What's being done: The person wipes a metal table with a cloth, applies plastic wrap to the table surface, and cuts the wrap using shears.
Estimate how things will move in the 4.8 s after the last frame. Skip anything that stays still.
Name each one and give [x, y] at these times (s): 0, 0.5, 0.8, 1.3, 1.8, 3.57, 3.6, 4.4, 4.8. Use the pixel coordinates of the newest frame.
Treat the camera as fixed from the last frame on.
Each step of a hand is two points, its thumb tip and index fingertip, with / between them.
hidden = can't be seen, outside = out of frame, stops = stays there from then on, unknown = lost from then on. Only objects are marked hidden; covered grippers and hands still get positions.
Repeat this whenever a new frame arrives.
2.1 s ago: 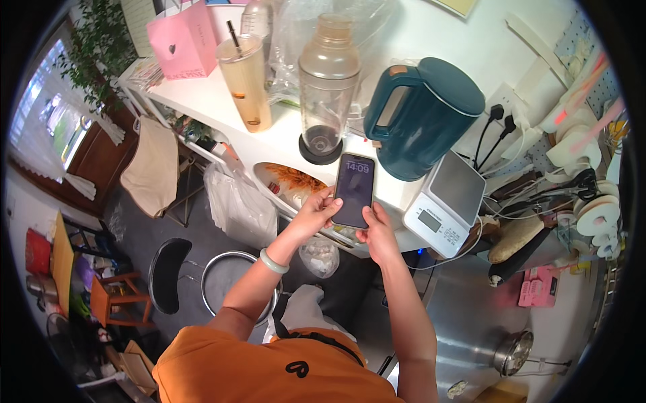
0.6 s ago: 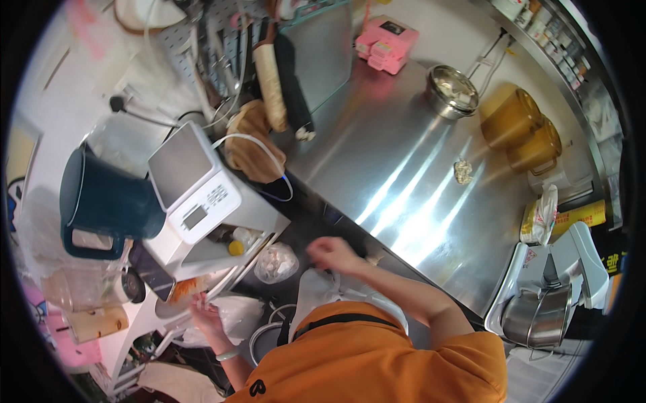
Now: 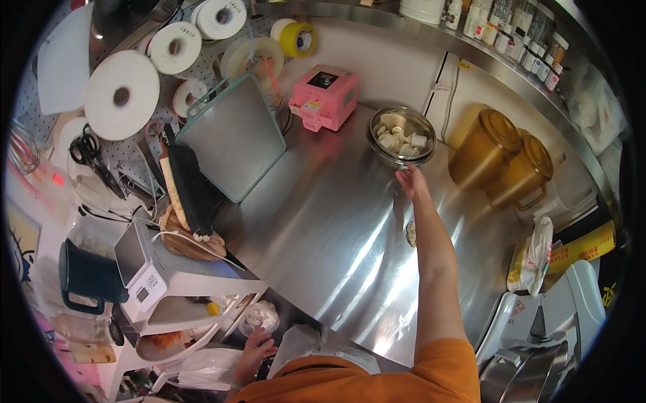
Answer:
steel bowl of white molds: [402, 137] [407, 172] [410, 288] outside outside outside stops
left hand: [270, 341]/[263, 329] [285, 319]/[285, 313] [303, 289]/[306, 284] [353, 304]/[359, 300] [366, 361]/[369, 354] outside/[379, 397] outside/[380, 397] [434, 338]/[434, 330] [405, 338]/[406, 328]
right hand: [408, 163]/[406, 164] [409, 207]/[407, 208] [400, 332]/[397, 325] outside outside outside outside outside/[389, 402] [419, 378]/[415, 381]

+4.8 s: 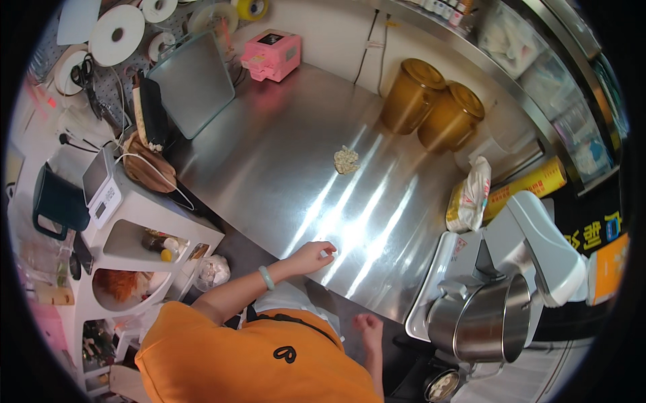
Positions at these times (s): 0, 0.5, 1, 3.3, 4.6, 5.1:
amber lidded pitcher: [411, 97] [412, 95] [420, 127] [455, 166] stops
yellow plastic wrap roll: [525, 187] [525, 187] [525, 187] [485, 255] [382, 257] [382, 257]
crumpled cloth: [346, 160] [346, 160] [346, 160] [346, 160] [345, 159] [371, 110]
left hand: [333, 258]/[335, 250] [283, 263]/[281, 256] [283, 246]/[283, 239] [310, 195]/[317, 187] [274, 175]/[279, 170] [285, 168]/[289, 165]
right hand: [360, 316]/[356, 320] [412, 117]/[422, 117] [417, 163]/[420, 159] [575, 257]/[586, 251] [340, 162]/[343, 154] [363, 106]/[363, 106]

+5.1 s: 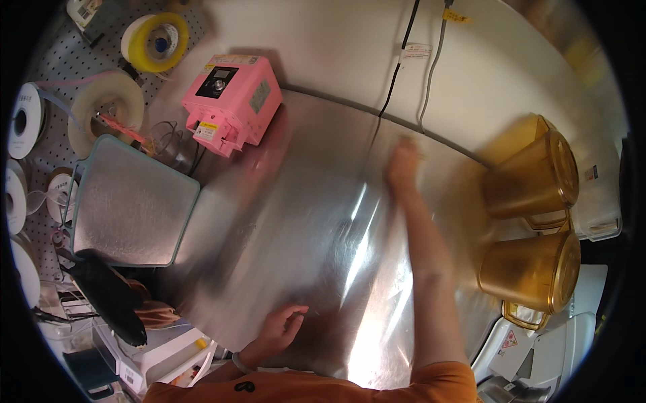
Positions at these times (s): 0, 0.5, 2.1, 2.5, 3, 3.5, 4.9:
crumpled cloth: [408, 147] [449, 192] [256, 177] [277, 178] [299, 97] [248, 289] [408, 291]
pink electric balloon pump: [232, 103] [232, 103] [229, 96] [223, 96] [221, 100] [220, 90] [220, 93]
left hand: [302, 318]/[307, 309] [308, 321]/[313, 313] [250, 131]/[245, 130] [237, 120]/[232, 122] [235, 119]/[228, 119] [228, 128]/[225, 117] [207, 340]/[202, 327]
right hand: [396, 147]/[396, 144] [442, 198]/[446, 188] [261, 184]/[255, 172] [289, 200]/[281, 185] [294, 111]/[292, 105] [265, 298]/[254, 292] [392, 297]/[396, 289]

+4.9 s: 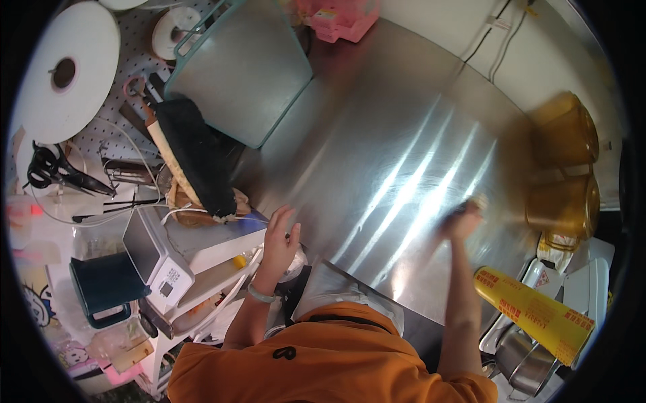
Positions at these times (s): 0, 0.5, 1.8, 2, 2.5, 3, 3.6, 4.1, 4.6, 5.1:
yellow plastic wrap roll: [533, 314] [533, 314] [533, 314] [533, 314] [553, 326] [504, 358] [427, 284] [422, 299] [414, 288] [366, 269]
crumpled cloth: [476, 205] [482, 162] [484, 316] [493, 314] stops
left hand: [298, 226]/[293, 212] [282, 242]/[277, 229] [418, 239]/[426, 225] [502, 286]/[522, 274] [545, 369]/[590, 324] [480, 351]/[525, 325] [416, 328]/[440, 288] [413, 345]/[439, 309] [406, 324]/[421, 261] [366, 263]/[360, 239]
right hand: [460, 213]/[463, 207] [463, 160]/[464, 158] [479, 319]/[488, 310] [510, 319]/[518, 310] [515, 322]/[537, 312] [494, 362]/[522, 348] [471, 313]/[494, 280] [492, 272]/[490, 274] [557, 299]/[553, 310] [355, 228]/[351, 217]

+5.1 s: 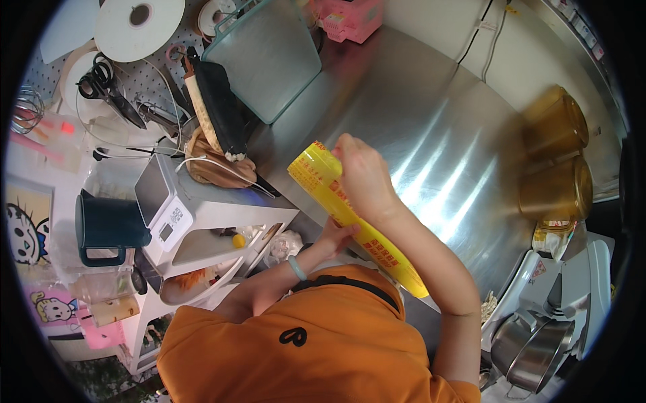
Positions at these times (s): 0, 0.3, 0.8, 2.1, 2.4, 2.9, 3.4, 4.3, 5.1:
yellow plastic wrap roll: [355, 220] [354, 212] [347, 221] [360, 233] [362, 236] [365, 236] [359, 234] [373, 237] [367, 231]
left hand: [357, 223]/[354, 205] [325, 204]/[305, 185] [307, 210]/[307, 205] [292, 213]/[291, 217] [291, 216]/[290, 220] [288, 216]/[288, 220] [280, 208]/[280, 213] [276, 199]/[276, 203] [285, 188]/[284, 192]
right hand: [343, 164]/[340, 151] [312, 193]/[311, 183] [340, 215]/[338, 204] [385, 249]/[390, 240] [394, 257]/[398, 251] [405, 263]/[407, 256] [416, 271]/[420, 261] [434, 262]/[448, 264] [439, 241]/[439, 246]

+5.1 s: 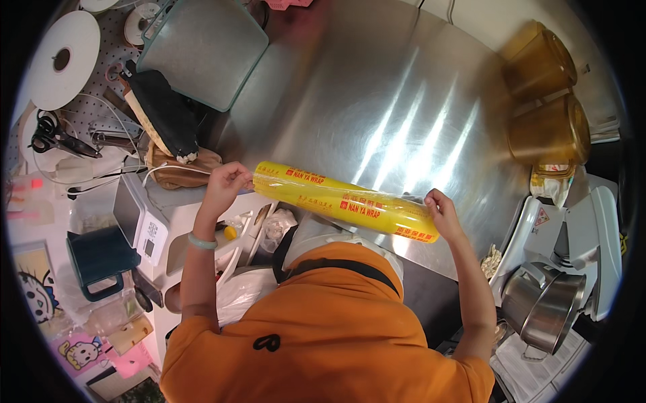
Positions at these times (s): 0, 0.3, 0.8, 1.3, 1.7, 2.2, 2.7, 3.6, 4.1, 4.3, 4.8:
yellow plastic wrap roll: [346, 201] [351, 196] [352, 209] [353, 207] [352, 206] [356, 207] [364, 198] [319, 196] [260, 211] [224, 227] [151, 290]
left hand: [248, 175]/[248, 179] [259, 172]/[258, 175] [256, 159]/[254, 165] [252, 159]/[249, 164] [249, 158]/[247, 165] [249, 157]/[246, 163] [247, 154]/[244, 160] [159, 144]/[163, 148] [92, 125]/[100, 124] [63, 104]/[73, 101] unknown
right hand: [426, 200]/[428, 205] [428, 200]/[430, 205] [433, 231]/[432, 229] [420, 239]/[418, 234] [417, 233]/[417, 233] [442, 222]/[438, 223] [448, 218]/[446, 216] [400, 274]/[404, 268] [394, 313]/[394, 302] [403, 329]/[410, 315] outside

